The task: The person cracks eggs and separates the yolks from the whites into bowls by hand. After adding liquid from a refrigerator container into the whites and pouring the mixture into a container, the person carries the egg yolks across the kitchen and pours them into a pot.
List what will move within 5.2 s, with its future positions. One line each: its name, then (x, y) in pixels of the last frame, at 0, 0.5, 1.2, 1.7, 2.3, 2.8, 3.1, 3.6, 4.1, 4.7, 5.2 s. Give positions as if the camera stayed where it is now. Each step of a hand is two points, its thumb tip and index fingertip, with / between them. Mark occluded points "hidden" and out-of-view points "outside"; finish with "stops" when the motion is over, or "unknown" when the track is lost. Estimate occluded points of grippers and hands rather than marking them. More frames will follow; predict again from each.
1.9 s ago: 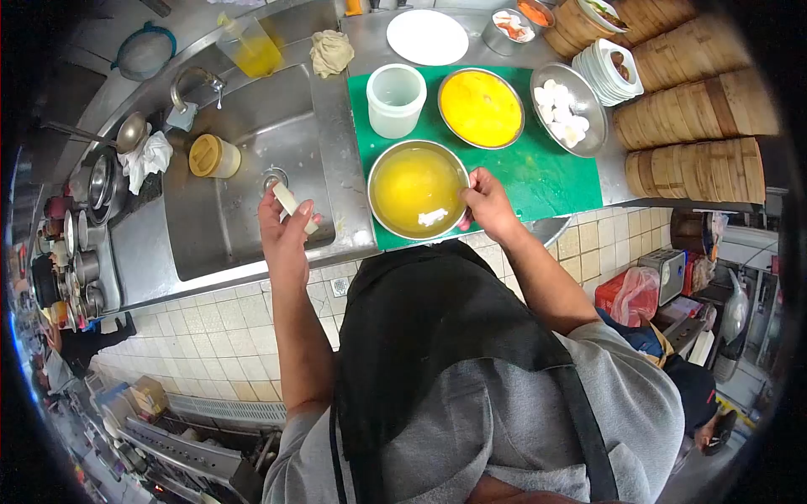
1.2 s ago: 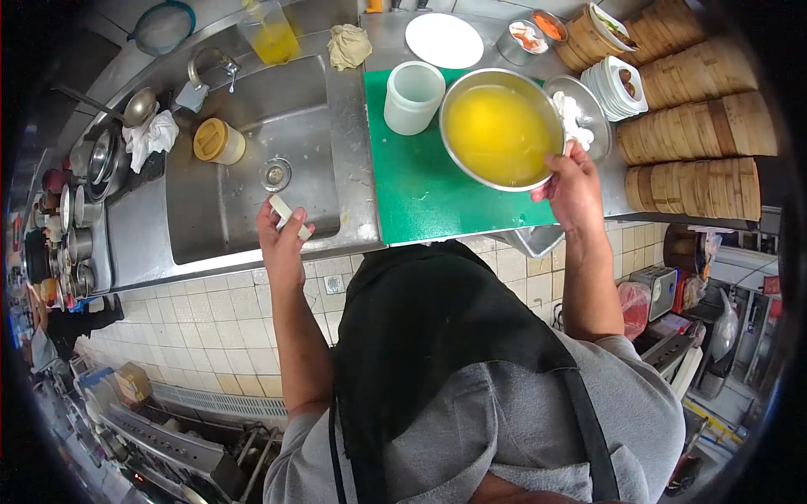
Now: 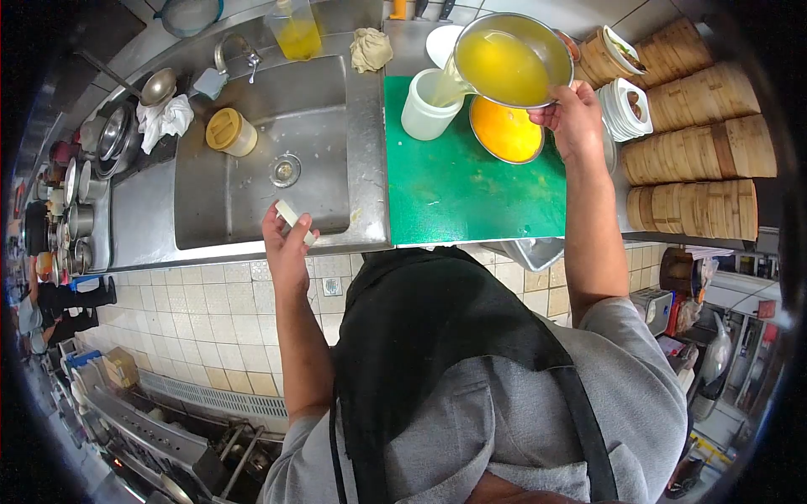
steel bowl for egg whites: (513, 60) (516, 53) (507, 46) (496, 44) (467, 44) (293, 183) (306, 202) (334, 217) stops
white round plastic lid: (295, 222) (296, 218) (286, 215) (271, 222) (286, 241) (213, 194) (189, 197) (195, 181) (395, 84) (450, 96) (441, 87)
left hand: (302, 217)/(281, 204) (303, 212)/(283, 198) (291, 210)/(272, 197) (279, 217)/(259, 202) (296, 237)/(273, 224) (213, 190)/(206, 176) (186, 193)/(187, 181) (184, 178)/(198, 164) (392, 105)/(396, 45) (455, 119)/(464, 75) (454, 118)/(434, 78)
right hand: (554, 84)/(560, 88) (555, 79)/(559, 80) (545, 73)/(553, 77) (531, 78)/(541, 82) (509, 83)/(526, 89) (311, 167)/(315, 158) (321, 185)/(325, 180) (234, 113)/(238, 113) (388, 175)/(397, 173) (468, 168)/(476, 157) (404, 96)/(436, 61)

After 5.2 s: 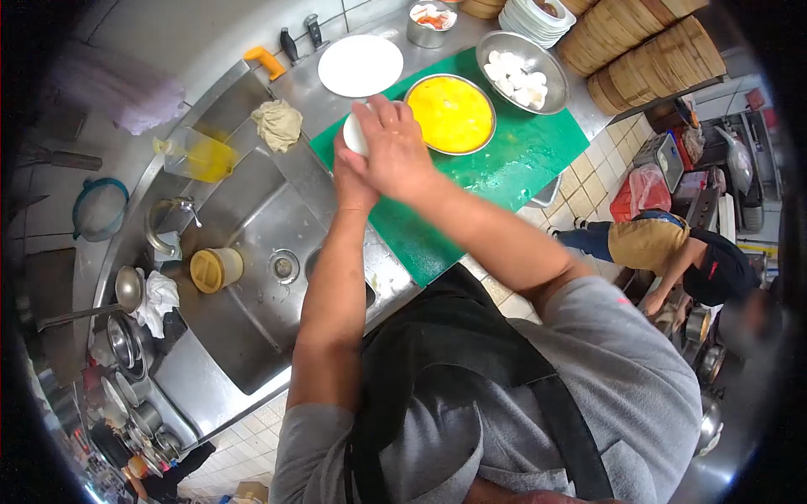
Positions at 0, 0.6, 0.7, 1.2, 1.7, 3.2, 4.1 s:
steel bowl for egg yolks: (450, 115) (450, 115) (450, 115) (450, 115) (450, 115) (447, 177) (239, 321)
white round plastic lid: (367, 130) (359, 134) (359, 141) (355, 145) (356, 135) stops
translucent white plastic container: (366, 142) (359, 146) (359, 154) (355, 157) (360, 151) stops
left hand: (400, 150)/(353, 119) (383, 148)/(354, 127) (384, 162)/(352, 131) (382, 165)/(356, 133) (360, 181)/(306, 151) (277, 371)/(258, 370) (315, 451)/(310, 453)
right hand: (341, 164)/(345, 111) (347, 152)/(376, 101) (354, 161)/(358, 102) (349, 168)/(343, 113) (405, 136)/(435, 96) (483, 196)/(484, 191) (260, 331)/(257, 323)

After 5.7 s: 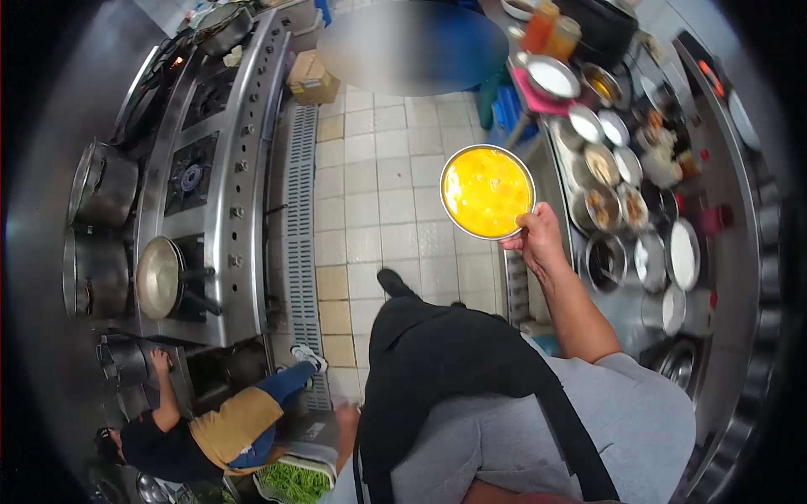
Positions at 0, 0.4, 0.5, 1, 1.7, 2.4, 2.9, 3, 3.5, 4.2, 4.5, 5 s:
steel bowl for egg yolks: (488, 192) (391, 65) (379, 49) outside outside outside outside outside outside outside stops
left hand: (358, 403)/(356, 397) (296, 279)/(295, 280) (273, 218)/(269, 216) (302, 182)/(301, 188) (290, 42)/(286, 45) (311, 32)/(309, 35) outside outside outside outside outside outside
right hand: (519, 216)/(524, 210) (419, 78)/(421, 75) (404, 59)/(407, 57) outside outside outside outside outside outside outside stops

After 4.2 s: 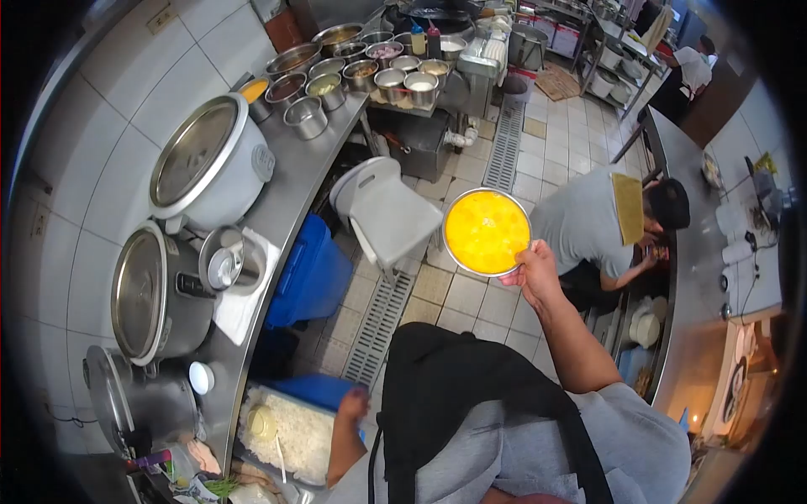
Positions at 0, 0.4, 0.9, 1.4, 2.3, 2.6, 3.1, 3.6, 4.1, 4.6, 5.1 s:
steel bowl for egg yolks: (487, 232) (471, 159) (491, 111) (533, 93) (592, 71) (607, 64) (612, 43) (607, 28) (605, 15) (611, 7) (611, 5)
left hand: (367, 393)/(365, 388) (355, 362)/(357, 352) (370, 235)/(364, 228) (423, 260)/(420, 261) (506, 77)/(504, 75) (508, 97)/(506, 98) (503, 109)/(503, 110) (546, 44)/(543, 44) (548, 32)/(544, 33) (540, 6)/(537, 5) (547, 21)/(544, 22)
right hand: (517, 252)/(521, 246) (499, 175)/(501, 171) (516, 125)/(518, 123) (554, 106)/(556, 105) (603, 80)/(605, 82) (618, 72)/(619, 74) (619, 49)/(620, 51) (613, 32)/(613, 34) (611, 20)/(608, 20) (614, 10)/(615, 12) (614, 8)/(615, 10)

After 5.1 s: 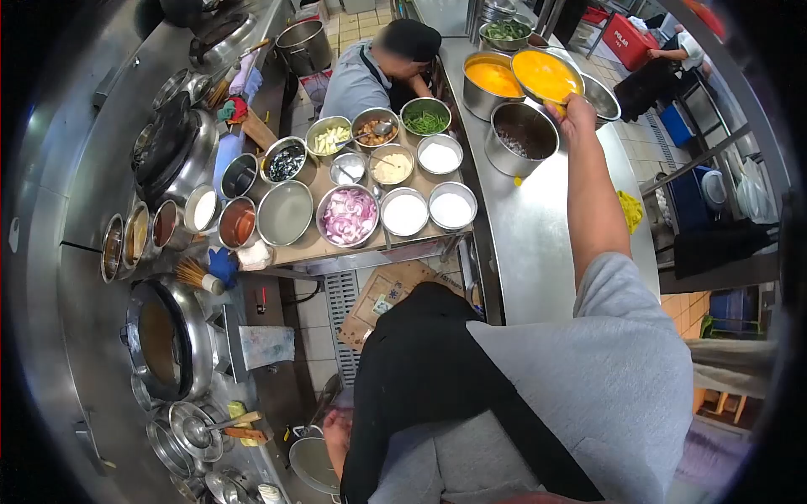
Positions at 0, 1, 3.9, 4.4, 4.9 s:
steel bowl for egg yolks: (547, 77) (528, 60) (537, 55) (598, 135) (575, 194)
right hand: (565, 97)/(563, 95) (549, 73)/(548, 74) (554, 70)/(550, 71) (612, 161)/(604, 159) (626, 196)/(628, 200)

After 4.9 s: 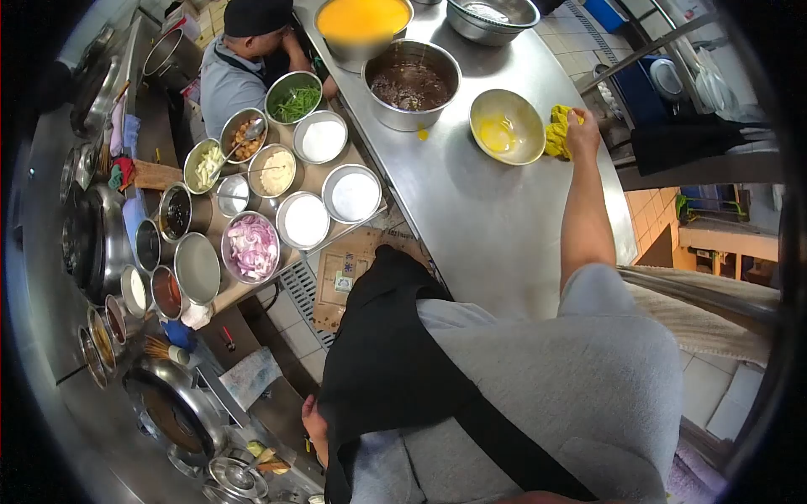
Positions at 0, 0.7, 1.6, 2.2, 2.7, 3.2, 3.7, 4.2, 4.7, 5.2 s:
steel bowl for egg yolks: (507, 126) (507, 126) (507, 126) (507, 126) (507, 126) (504, 132) (479, 308) (531, 442) outside outside
left hand: (316, 400)/(313, 395) (334, 410)/(334, 404) (346, 414)/(347, 409) (352, 416)/(351, 411) (348, 414)/(348, 410) (331, 406)/(331, 401) (280, 356)/(281, 350) (368, 335)/(371, 328) (513, 388)/(515, 379) (533, 461)/(534, 458)
right hand: (567, 113)/(569, 115) (447, 52)/(462, 38) (399, 46)/(419, 36) (458, 9)/(472, 16) (551, 124)/(567, 117) (539, 133)/(544, 132) (512, 315)/(512, 310) (532, 446)/(533, 444) outside outside

